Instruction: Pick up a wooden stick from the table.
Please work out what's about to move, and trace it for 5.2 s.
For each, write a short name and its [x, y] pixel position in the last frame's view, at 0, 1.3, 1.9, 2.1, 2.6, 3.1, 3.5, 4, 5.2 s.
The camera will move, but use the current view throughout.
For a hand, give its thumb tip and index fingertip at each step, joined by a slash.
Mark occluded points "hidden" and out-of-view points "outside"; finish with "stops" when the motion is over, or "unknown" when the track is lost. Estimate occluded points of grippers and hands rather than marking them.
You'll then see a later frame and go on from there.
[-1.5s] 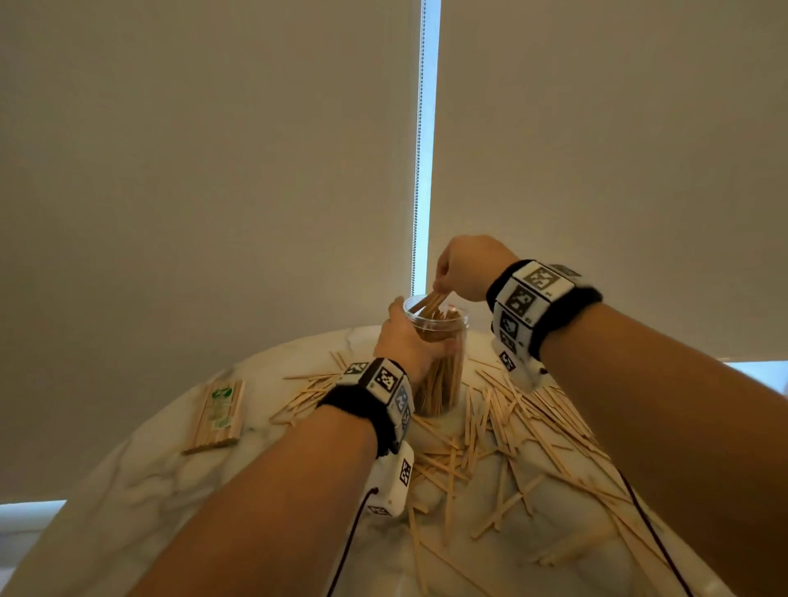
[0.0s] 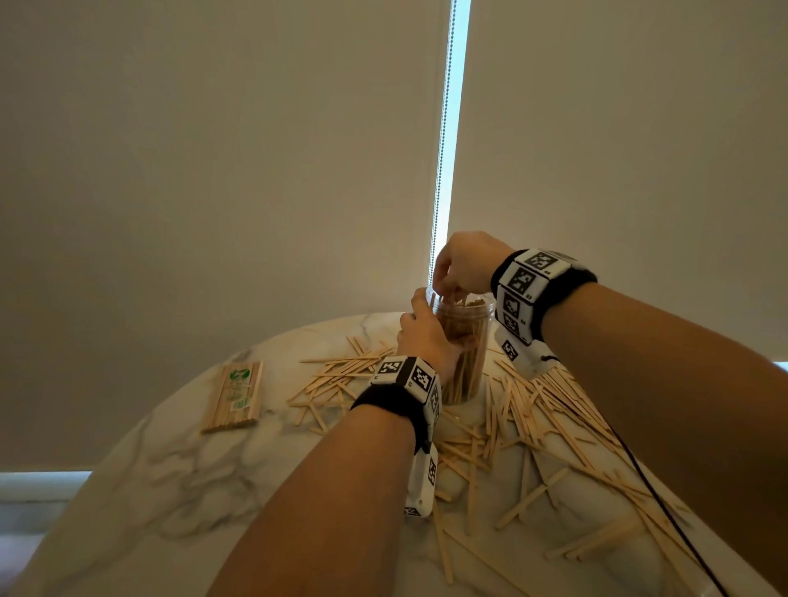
bunch of wooden sticks: hidden hidden hidden hidden hidden hidden [547, 552] [464, 490] [426, 510]
left hand: [473, 340]/[422, 290] [447, 480]/[383, 463] [448, 546]/[422, 524] [434, 535]/[412, 507] [420, 593]/[381, 543] [385, 586]/[375, 565] [407, 525]/[429, 541] [460, 455]/[486, 469] [435, 499]/[391, 486]
right hand: [440, 288]/[440, 290] [634, 493]/[661, 506] [506, 583]/[521, 553] [510, 579]/[542, 575] outside/[563, 588] outside [555, 581]/[552, 573] [467, 536]/[452, 528] [472, 495]/[519, 496]

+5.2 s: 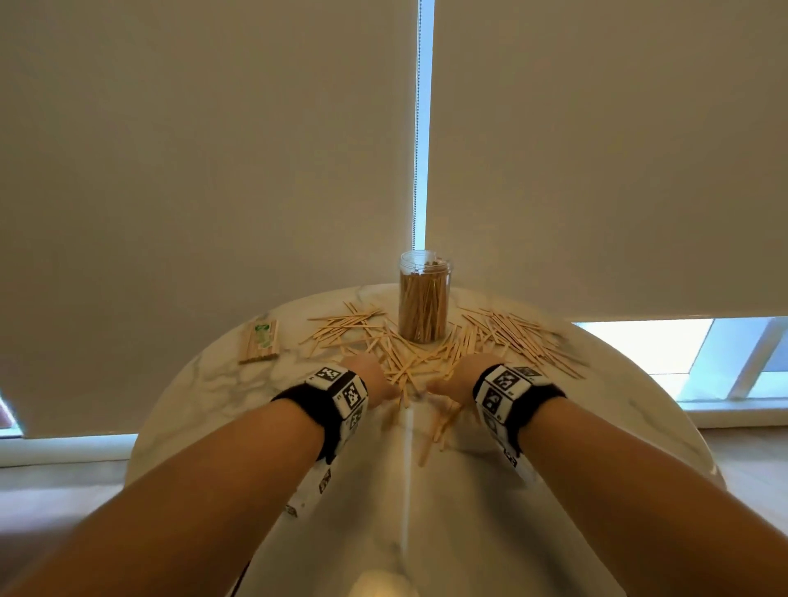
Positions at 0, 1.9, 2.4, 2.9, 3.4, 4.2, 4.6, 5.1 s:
bunch of wooden sticks: [396, 396] [386, 392] [413, 339] [402, 343] [402, 347] [440, 384] [384, 398] [380, 344]
left hand: [402, 387]/[373, 385] [393, 390]/[406, 391] [412, 356]/[428, 354] [400, 340]/[416, 349] [403, 351]/[425, 354] [464, 387]/[464, 395] [357, 287]/[394, 341] [348, 279]/[379, 319]
right hand: [425, 382]/[461, 388] [456, 392]/[453, 395] [416, 355]/[416, 359] [424, 368]/[417, 369] [407, 350]/[415, 355] [439, 310]/[427, 319] [397, 360]/[418, 344] [384, 393]/[390, 413]

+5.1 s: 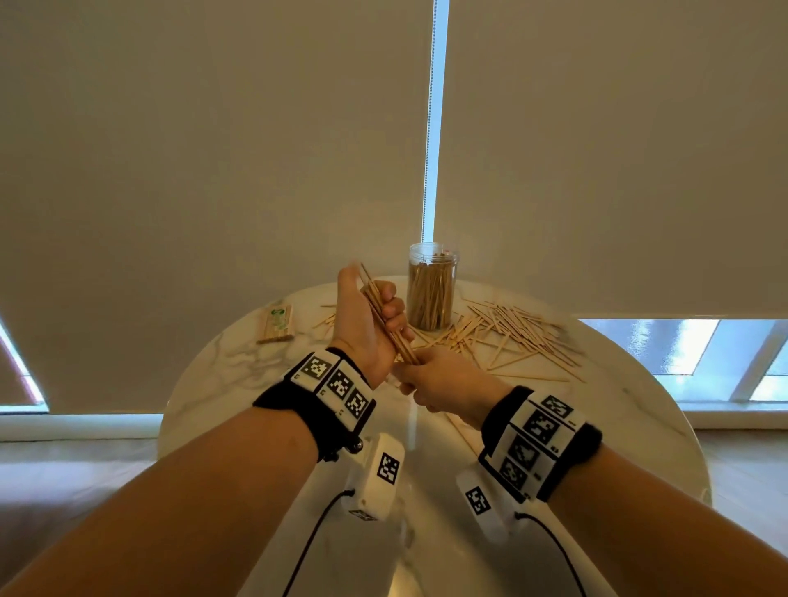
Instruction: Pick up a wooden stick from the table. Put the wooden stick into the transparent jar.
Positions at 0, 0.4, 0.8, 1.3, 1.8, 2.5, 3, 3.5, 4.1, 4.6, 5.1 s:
bunch of wooden sticks: [389, 322] [406, 321] [413, 313] [422, 260] [433, 245] [427, 260] hidden hidden hidden hidden hidden
left hand: [362, 263]/[389, 298] [390, 274]/[415, 282] [390, 252]/[424, 276] [401, 230]/[418, 242] [446, 270]/[414, 240] [434, 281]/[413, 242] [434, 279]/[413, 243] [395, 316]/[371, 310] [400, 349]/[363, 334] [388, 366]/[383, 357] [418, 361]/[402, 350]
right hand: [392, 367]/[397, 386] [404, 366]/[413, 384] [416, 356]/[427, 372] [441, 257]/[447, 289] [440, 234]/[462, 247] [421, 248]/[427, 249] [423, 249]/[431, 249] [413, 355]/[444, 360] [453, 390]/[461, 388] [474, 392]/[486, 391] [471, 393]/[482, 390]

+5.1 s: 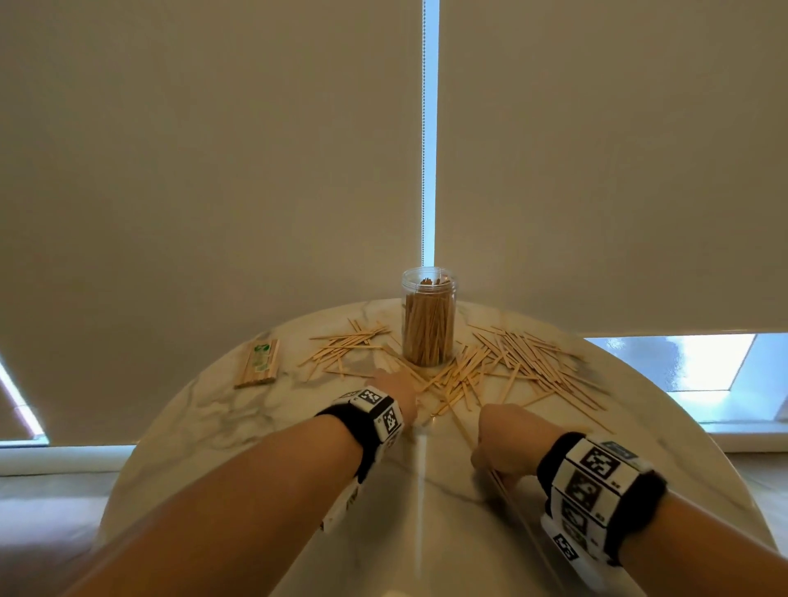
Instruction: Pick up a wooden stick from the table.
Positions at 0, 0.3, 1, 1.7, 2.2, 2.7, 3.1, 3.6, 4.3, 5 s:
bunch of wooden sticks: [484, 458] [482, 464] [434, 364] [407, 322] [441, 305] [441, 305] [371, 286] [378, 261] [390, 349] [378, 400]
left hand: [413, 409]/[395, 394] [393, 406]/[383, 392] [373, 366]/[385, 374] [402, 322]/[421, 339] [444, 310]/[455, 327] [441, 292]/[454, 323] [356, 254]/[371, 263] [389, 262]/[406, 278] [411, 373]/[390, 375] [394, 395]/[380, 408]
right hand: [473, 455]/[487, 450] [471, 452]/[482, 454] [431, 375]/[435, 372] [404, 333]/[410, 337] [464, 262]/[489, 212] [459, 238]/[457, 226] [387, 359]/[386, 369] [412, 312]/[405, 309] [453, 334]/[474, 359] [493, 416]/[500, 408]

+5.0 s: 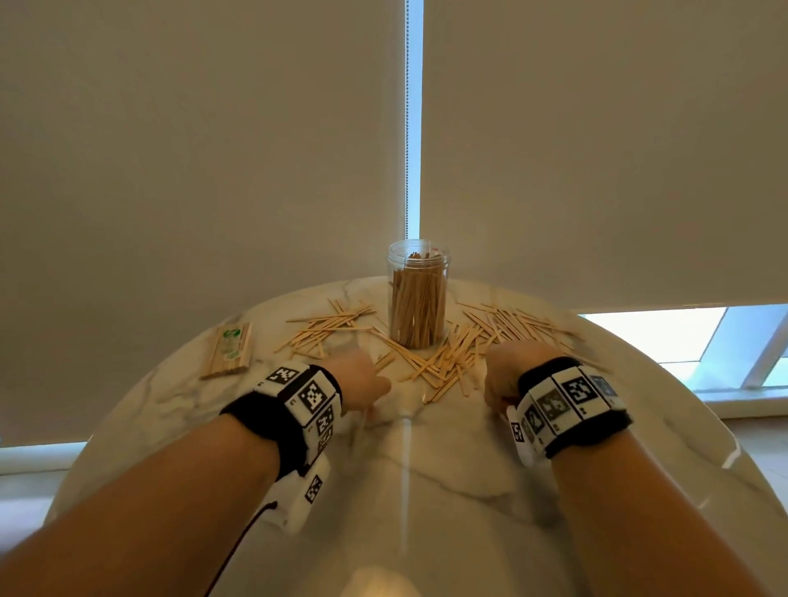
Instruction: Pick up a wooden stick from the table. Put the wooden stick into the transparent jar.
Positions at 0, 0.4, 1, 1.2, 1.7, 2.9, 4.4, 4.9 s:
bunch of wooden sticks: [366, 388] [385, 338] [353, 360] [358, 365] [347, 352] [398, 320] [370, 286] [386, 284]
left hand: [383, 382]/[368, 396] [399, 307]/[412, 323] [354, 345]/[346, 356] [368, 363]/[348, 362] [351, 372]/[339, 375] [406, 311]/[428, 323] [349, 256]/[363, 269] [350, 262]/[380, 257]
right hand: [492, 401]/[499, 392] [448, 358]/[453, 369] [425, 363]/[448, 365] [424, 382]/[443, 363] [443, 389]/[453, 383] [402, 339]/[398, 350] [385, 287]/[400, 332] [409, 275]/[415, 312]

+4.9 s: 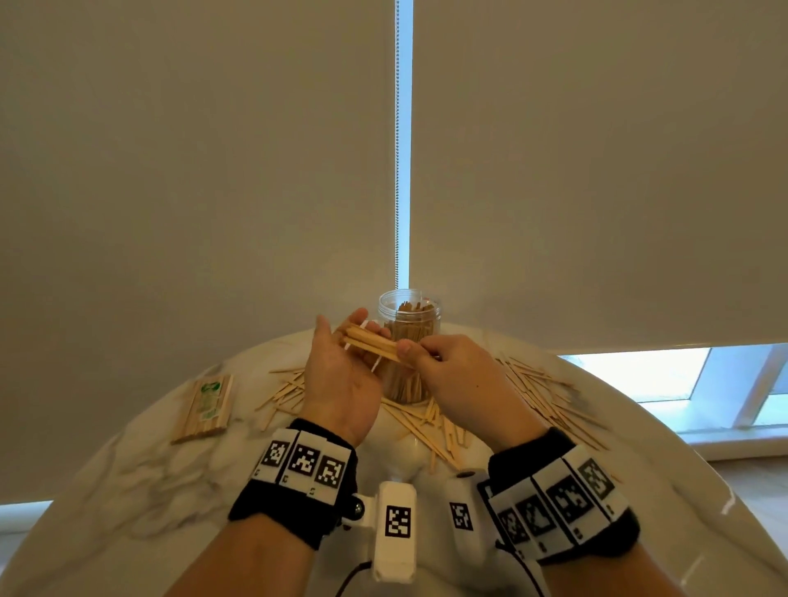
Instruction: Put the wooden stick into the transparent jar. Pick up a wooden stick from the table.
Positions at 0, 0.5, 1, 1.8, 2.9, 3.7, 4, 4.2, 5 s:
bunch of wooden sticks: [377, 345] [422, 290] [407, 316] hidden hidden hidden hidden hidden hidden
bunch of wooden sticks: hidden hidden hidden hidden hidden [435, 410] [382, 412] [360, 416] [388, 406]
left hand: [338, 319]/[370, 313] [448, 326]/[363, 291] [431, 337]/[380, 299] [355, 321]/[330, 325] [320, 417]/[317, 388] [380, 400]/[394, 426] [384, 387]/[412, 421] [363, 389]/[383, 420] [399, 383]/[398, 442]
right hand: [401, 337]/[408, 376] [428, 270]/[436, 277] [394, 306]/[404, 303] [437, 300]/[447, 319] [441, 458]/[454, 440] [434, 436]/[433, 445] [388, 437]/[371, 444] [365, 459]/[362, 474] [409, 410]/[394, 412]

